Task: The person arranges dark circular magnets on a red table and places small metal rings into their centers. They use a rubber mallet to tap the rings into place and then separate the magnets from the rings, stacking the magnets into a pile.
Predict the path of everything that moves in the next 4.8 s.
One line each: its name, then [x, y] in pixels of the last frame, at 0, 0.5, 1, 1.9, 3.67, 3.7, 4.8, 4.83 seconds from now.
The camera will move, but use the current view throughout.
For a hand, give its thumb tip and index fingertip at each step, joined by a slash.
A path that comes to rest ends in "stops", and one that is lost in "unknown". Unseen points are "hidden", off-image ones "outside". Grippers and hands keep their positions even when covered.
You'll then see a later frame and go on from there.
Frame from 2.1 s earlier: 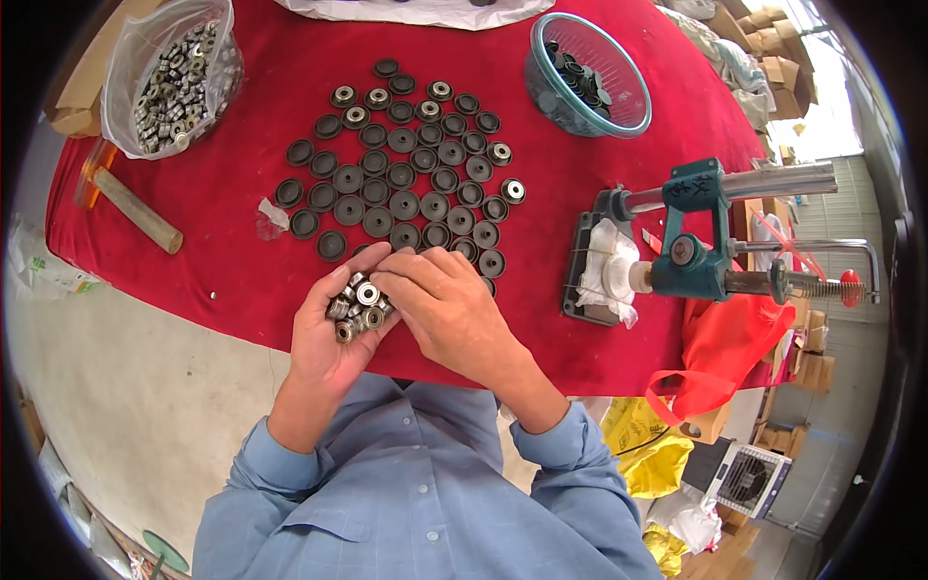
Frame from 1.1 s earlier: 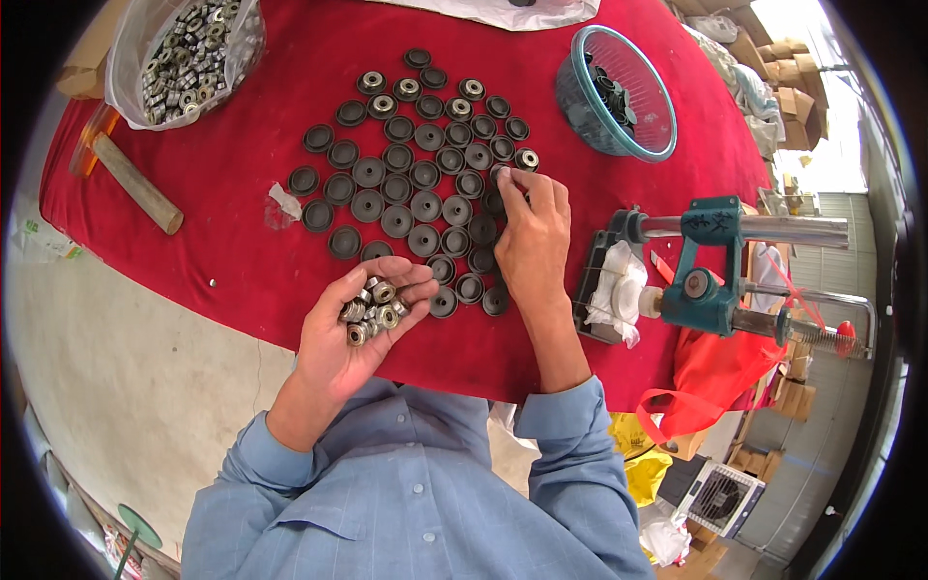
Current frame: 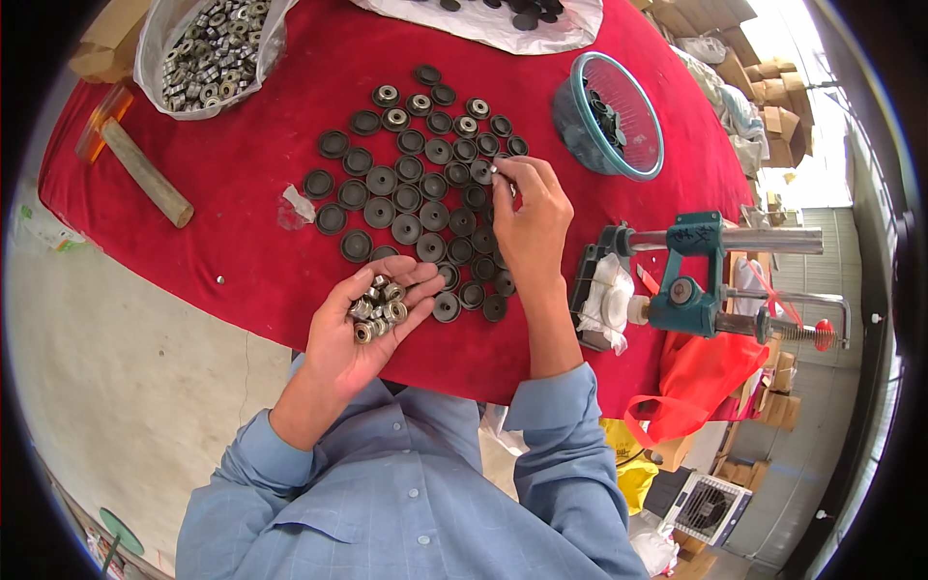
handful of metal rings: [377, 309] [377, 312] [378, 311] [378, 310] [317, 240] [315, 240] [303, 237] [304, 237]
small metal ring: hidden hidden hidden [456, 149] [437, 155] stops
small metal ring: hidden hidden hidden hidden [336, 220] [342, 217] [380, 172] [379, 172]
left hand: [361, 270]/[407, 260] [363, 272]/[406, 267] [363, 271]/[406, 265] [360, 272]/[403, 263] [289, 202]/[344, 177] [289, 201]/[343, 175] [278, 202]/[333, 174] [279, 203]/[334, 175]
right hand: [498, 180]/[498, 167] [494, 195]/[484, 170] [496, 201]/[488, 169] [460, 163]/[460, 147] [351, 224]/[338, 193] [355, 217]/[345, 189] [392, 194]/[385, 169] [393, 197]/[385, 170]

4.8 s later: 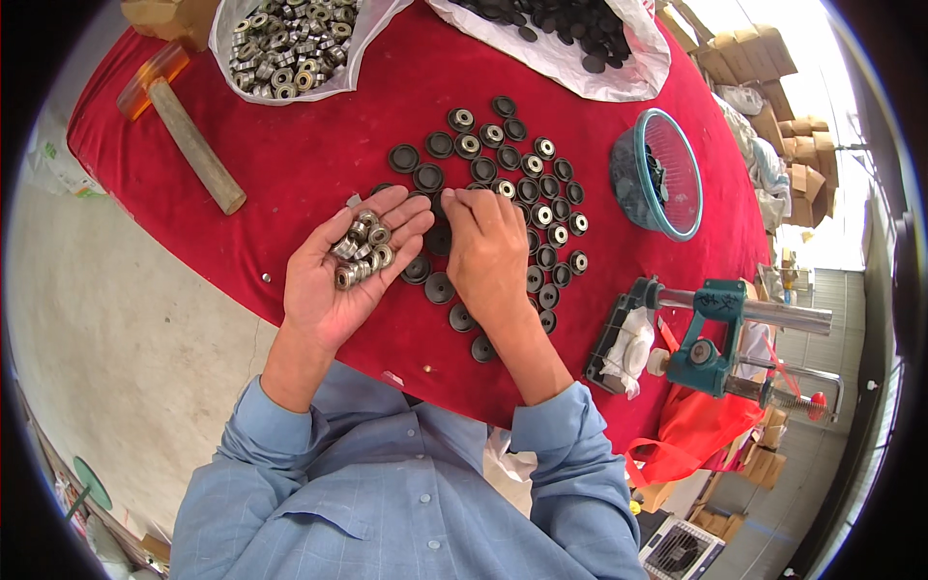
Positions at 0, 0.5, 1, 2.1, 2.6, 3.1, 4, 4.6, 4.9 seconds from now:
handful of metal rings: [361, 248] [365, 247] [361, 250] [349, 247] [346, 308] [355, 309] stops
small metal ring: hidden hidden [380, 261] [440, 237] stops
small metal ring: hidden hidden hidden hidden [373, 322] [486, 267] [471, 270] stops
small metal ring: hidden hidden hidden hidden hidden hidden hidden [359, 349] [435, 298]
left hand: [341, 208]/[400, 190] [345, 204]/[404, 188] [343, 207]/[400, 189] [323, 207]/[377, 182] [319, 271]/[368, 243] [329, 268]/[381, 249] [332, 266]/[383, 248] [330, 273]/[376, 256] [330, 269]/[374, 253]
right hand: [453, 221]/[450, 193] [477, 212]/[468, 183] [388, 273]/[391, 247] [442, 270]/[443, 240] [372, 336]/[375, 311] [482, 276]/[488, 265] [408, 332]/[422, 303] [360, 360]/[364, 330] [431, 314]/[433, 291]

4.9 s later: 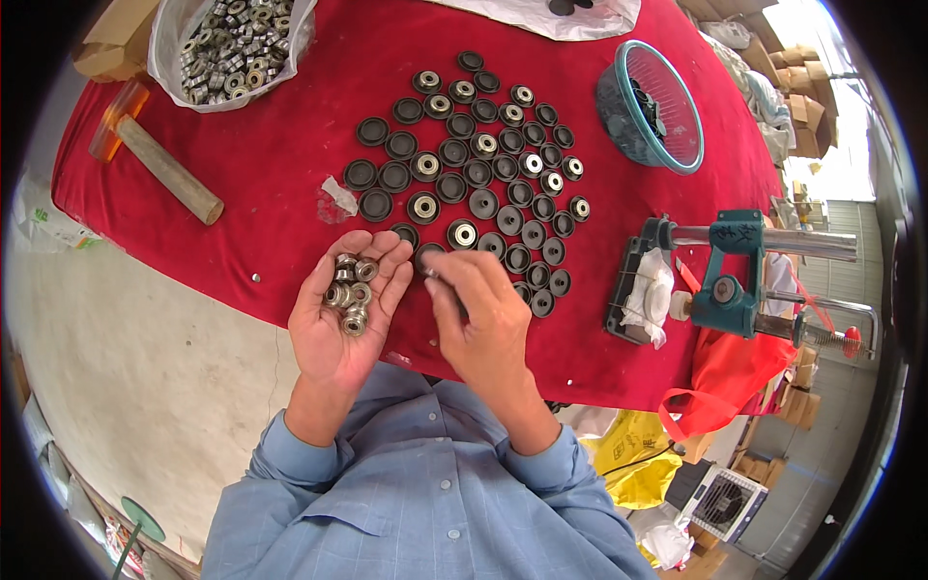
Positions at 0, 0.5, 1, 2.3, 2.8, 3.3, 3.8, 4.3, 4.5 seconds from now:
handful of metal rings: [349, 291] [350, 291] [348, 293] [367, 313] [372, 313] [375, 319] [375, 318] [398, 344] [398, 345]
left hand: [318, 258]/[358, 233] [318, 258]/[359, 234] [313, 258]/[355, 238] [340, 273]/[379, 272] [348, 274]/[386, 276] [352, 278]/[388, 282] [352, 278]/[390, 281] [378, 307]/[428, 291] [380, 305]/[431, 290]
right hand: [429, 286]/[425, 262] [426, 287]/[422, 253] [425, 294]/[429, 257] [487, 328]/[494, 313] [483, 347]/[484, 320] [486, 349]/[490, 318] [483, 351]/[484, 320] [430, 354]/[436, 325] [426, 351]/[430, 325]

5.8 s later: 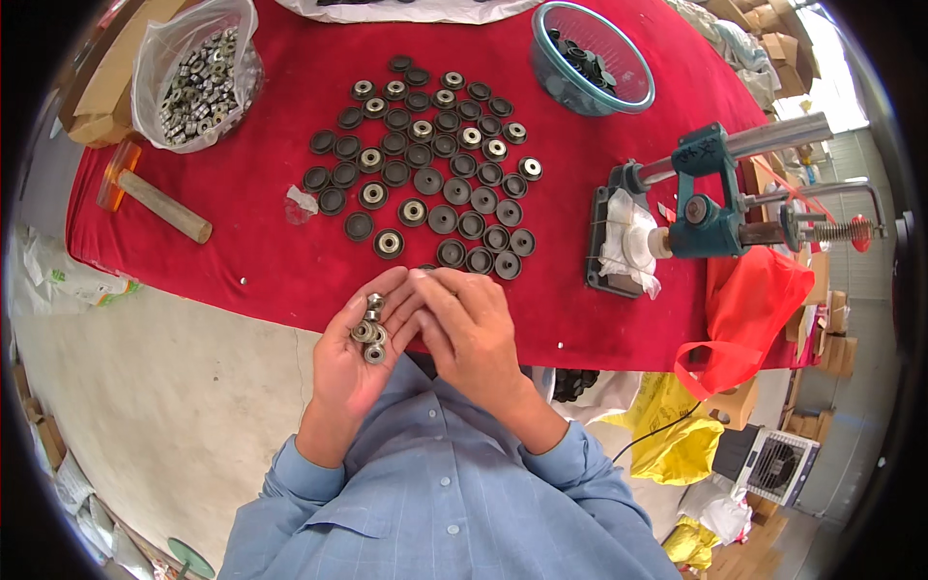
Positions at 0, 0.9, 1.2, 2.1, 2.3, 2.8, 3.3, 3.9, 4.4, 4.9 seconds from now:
handful of metal rings: [370, 331] [383, 324] [382, 323] [373, 321] [374, 328] [386, 321] [386, 320] [384, 314] [375, 324] [379, 323]
small metal ring: hidden hidden hidden [374, 299] [379, 310] [449, 220] [438, 226] stops
small metal ring: hidden hidden hidden hidden hidden hidden hidden hidden [388, 301] [455, 198]
left hand: [354, 295]/[396, 271] [363, 292]/[395, 291] [363, 291]/[393, 291] [347, 279]/[390, 268] [351, 282]/[399, 270] [358, 283]/[409, 273] [356, 284]/[408, 276] [353, 277]/[402, 266] [350, 282]/[401, 263] [359, 284]/[408, 268]
right hand: [425, 316]/[418, 275] [439, 187]/[437, 176] [440, 208]/[431, 187] [390, 315]/[380, 285] [392, 320]/[379, 298] [455, 230]/[457, 219] [449, 242]/[443, 226] [445, 255]/[438, 225] [406, 327]/[392, 301] [457, 205]/[461, 194]

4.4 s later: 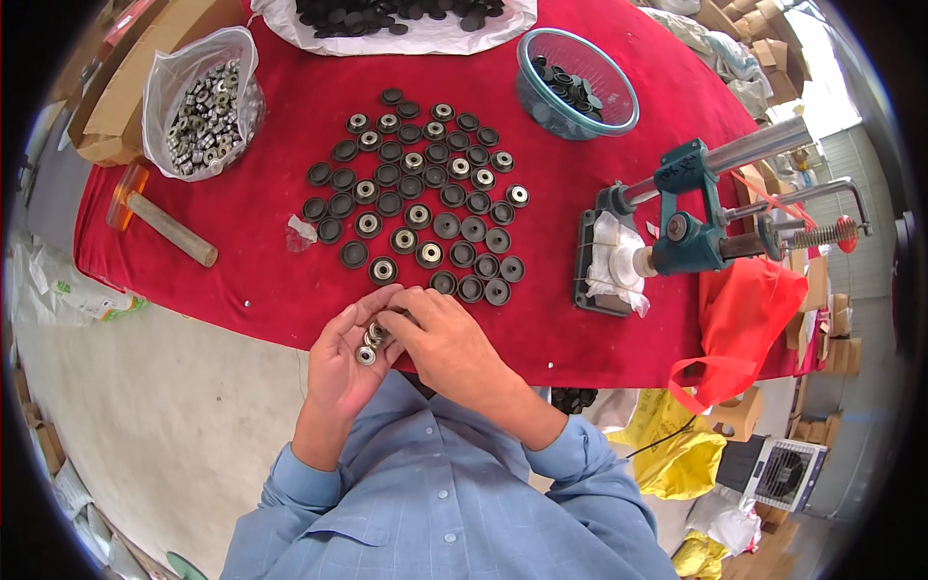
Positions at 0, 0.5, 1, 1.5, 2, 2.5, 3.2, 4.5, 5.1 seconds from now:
small metal ring: [383, 322] [445, 223] [448, 228] stops
small metal ring: hidden hidden hidden hidden hidden hidden hidden [499, 266] [494, 244]
left hand: [347, 305]/[395, 286] [355, 306]/[402, 291] [353, 308]/[402, 295] [341, 304]/[395, 286] [344, 308]/[391, 298] [347, 311]/[393, 302] [343, 311]/[391, 304] [357, 337]/[384, 317] [369, 334]/[385, 324]
right hand: [400, 347]/[387, 322] [448, 231]/[452, 220] [461, 261]/[450, 231] [385, 358]/[373, 336] [476, 254]/[484, 236] [475, 244]/[473, 228] [472, 258]/[470, 236] [487, 287]/[488, 270] [500, 270]/[495, 249]

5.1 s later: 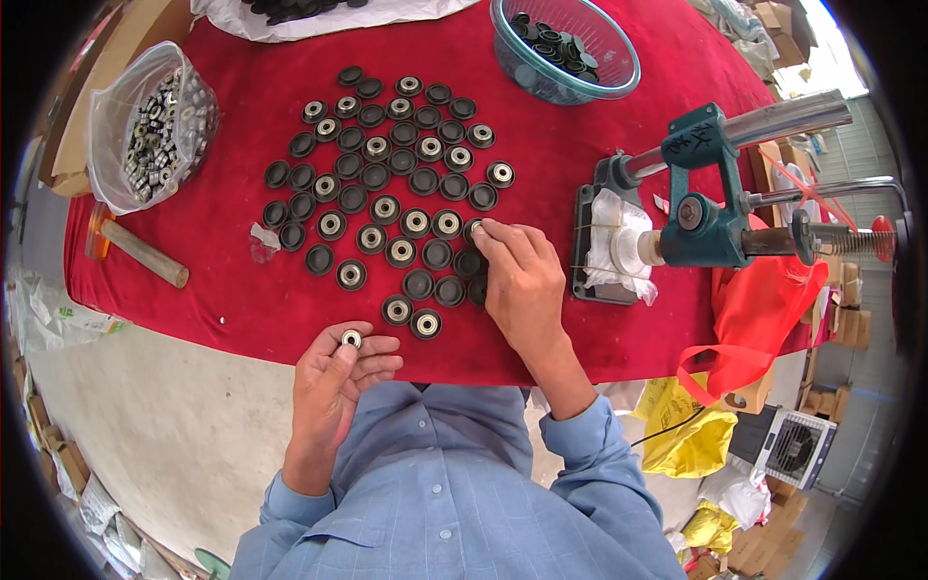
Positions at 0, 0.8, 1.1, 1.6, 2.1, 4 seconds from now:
small metal ring: [351, 339] [397, 353] [434, 345] [503, 269] [504, 274] [504, 230]
left hand: [347, 339]/[366, 324] [395, 358]/[403, 351] [426, 349]/[425, 347] [366, 329]/[372, 328] [158, 125]/[158, 119] [441, 334]/[438, 316]
right hand: [488, 257]/[481, 235] [442, 339]/[433, 309] [450, 346]/[441, 327] [505, 287]/[505, 266] [503, 293]/[500, 269] [489, 318]/[489, 303]

